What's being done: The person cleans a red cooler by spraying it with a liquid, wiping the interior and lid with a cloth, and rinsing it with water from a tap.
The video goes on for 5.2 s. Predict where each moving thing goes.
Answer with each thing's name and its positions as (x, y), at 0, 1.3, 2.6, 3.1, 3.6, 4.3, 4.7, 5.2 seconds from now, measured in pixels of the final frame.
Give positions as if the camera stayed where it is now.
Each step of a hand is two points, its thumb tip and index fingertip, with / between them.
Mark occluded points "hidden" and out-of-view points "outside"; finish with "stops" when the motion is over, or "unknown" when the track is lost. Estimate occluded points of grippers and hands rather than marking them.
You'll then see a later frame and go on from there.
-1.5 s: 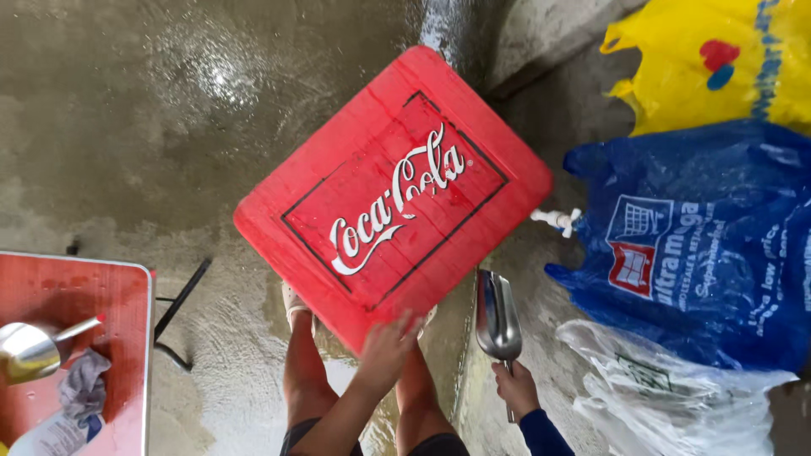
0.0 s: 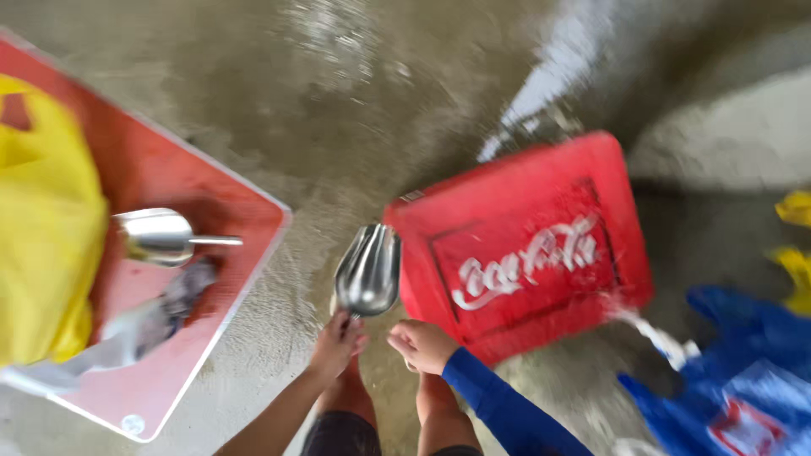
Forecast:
large metal scoop: (367, 276) (246, 230) stops
gray cloth: (188, 289) (168, 290) (525, 307) (560, 297) (594, 184) (452, 217) (486, 327) (602, 210)
left hand: (356, 322)/(357, 321) (153, 286)/(131, 270) (462, 286)/(445, 267) (420, 221)/(400, 194) (431, 216)/(417, 199) (419, 244)/(404, 219) (448, 228)/(432, 195) (476, 221)/(466, 190)
right hand: (392, 341)/(398, 343) (304, 304)/(302, 297) (517, 362)/(532, 343) (536, 279)/(578, 284) (573, 181)/(618, 165) (406, 260)/(414, 230) (480, 348)/(491, 321) (585, 184)/(621, 178)

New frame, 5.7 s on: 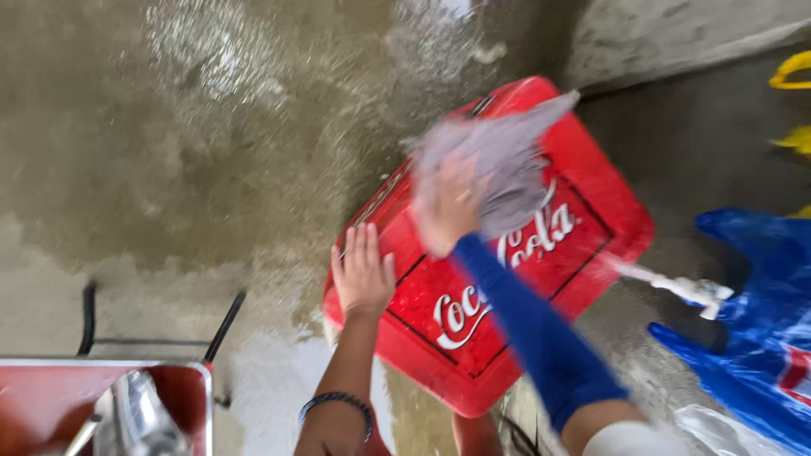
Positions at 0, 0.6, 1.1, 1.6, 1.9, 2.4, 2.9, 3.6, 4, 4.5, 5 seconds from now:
gray cloth: (488, 171) (432, 299) (460, 169) (383, 215) (333, 276) (508, 252) (528, 214) (607, 260) (483, 363) (497, 255) (346, 324)
left hand: (390, 255)/(368, 224) (426, 347)/(423, 316) (373, 290)/(315, 258) (362, 290)/(326, 266) (332, 284)/(302, 268) (423, 285)/(408, 237) (473, 244)/(441, 190) (470, 260)/(433, 187) (438, 288)/(431, 222) (354, 371)/(359, 336) (300, 352)/(283, 328)
right hand: (416, 201)/(435, 161) (488, 314)/(477, 303) (424, 196)/(442, 164) (377, 247)/(379, 214) (340, 317)/(335, 296) (485, 290)/(495, 261) (482, 216)/(490, 183) (574, 245)/(601, 225) (443, 370)/(462, 346) (452, 252)/(474, 226) (320, 367)/(300, 345)

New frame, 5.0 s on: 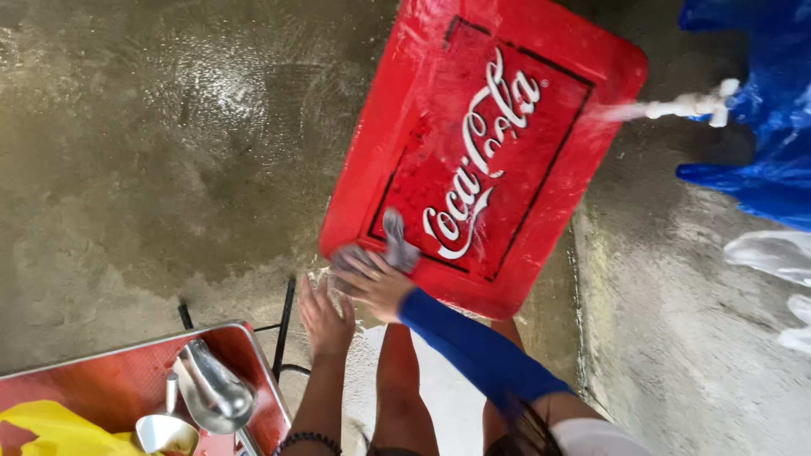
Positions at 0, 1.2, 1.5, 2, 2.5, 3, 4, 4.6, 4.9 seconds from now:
red Coca-Cola cooler: (482, 152) (482, 152) (466, 165) (457, 176) (504, 173) (508, 172) (399, 134) stops
gray cloth: (374, 257) (541, 251) (565, 244) (550, 276) (619, 253) (525, 224) (489, 295) (530, 154) (557, 120)
left hand: (344, 296)/(320, 278) (536, 246)/(522, 199) (554, 270)/(529, 202) (523, 333)/(508, 253) (568, 342)/(526, 243) (479, 317)/(367, 194) (34, 90)/outside (533, 125)/(513, 112) (567, 109)/(550, 93)
right hand: (365, 303)/(338, 287) (558, 218)/(546, 215) (563, 227)/(558, 223) (539, 256)/(548, 244) (578, 250)/(611, 235) (484, 252)/(511, 180) (477, 287)/(474, 269) (580, 143)/(557, 142) (619, 107)/(608, 99)

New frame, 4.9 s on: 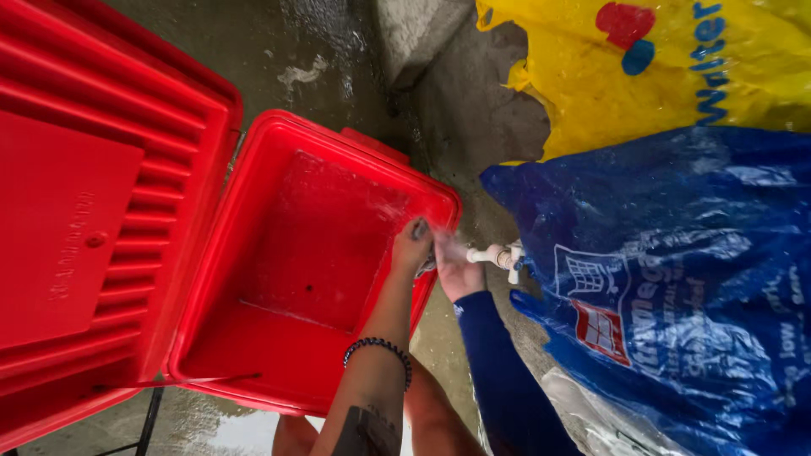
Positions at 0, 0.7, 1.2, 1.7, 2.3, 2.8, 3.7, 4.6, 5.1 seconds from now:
red Coca-Cola cooler: (272, 253) (272, 253) (272, 253) (272, 253) (272, 253) (246, 270) (277, 257) stops
gray cloth: (424, 243) (467, 245) (437, 232) (394, 171) (274, 182) (246, 282) (260, 377) (452, 224) (387, 326)
left hand: (431, 235)/(420, 218) (462, 242)/(465, 232) (324, 300)/(323, 296) (275, 361)/(261, 362) (154, 398)/(147, 421) (64, 399)/(10, 421) (209, 401)/(179, 410) (312, 392)/(280, 391) (320, 391)/(291, 389)
right hand: (466, 242)/(456, 236) (468, 257)/(473, 253) (444, 230)/(449, 225) (384, 160)/(387, 146) (276, 193)/(275, 178) (246, 290)/(244, 277) (269, 388)/(248, 376) (422, 240)/(429, 237) (398, 290)/(406, 283)

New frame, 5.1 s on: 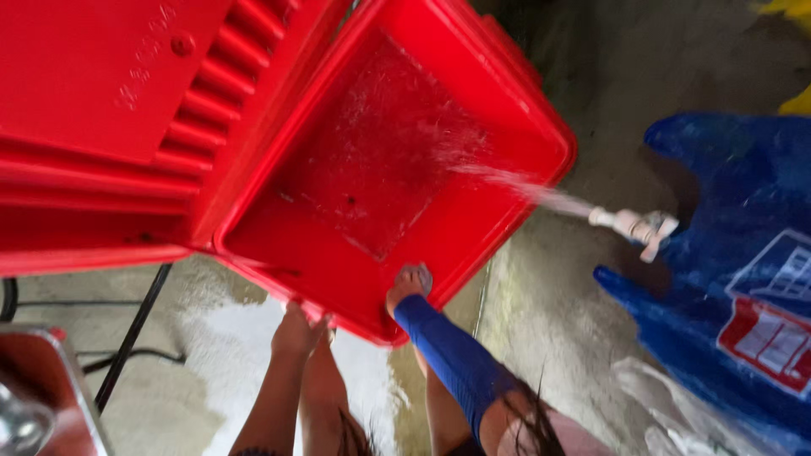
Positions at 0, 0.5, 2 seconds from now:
gray cloth: (416, 277) (479, 204) (269, 239)
left hand: (330, 322)/(297, 310) (329, 325)/(297, 318) (306, 288)/(299, 283)
right hand: (442, 245)/(449, 239) (425, 228)/(427, 220) (274, 227)/(254, 233)

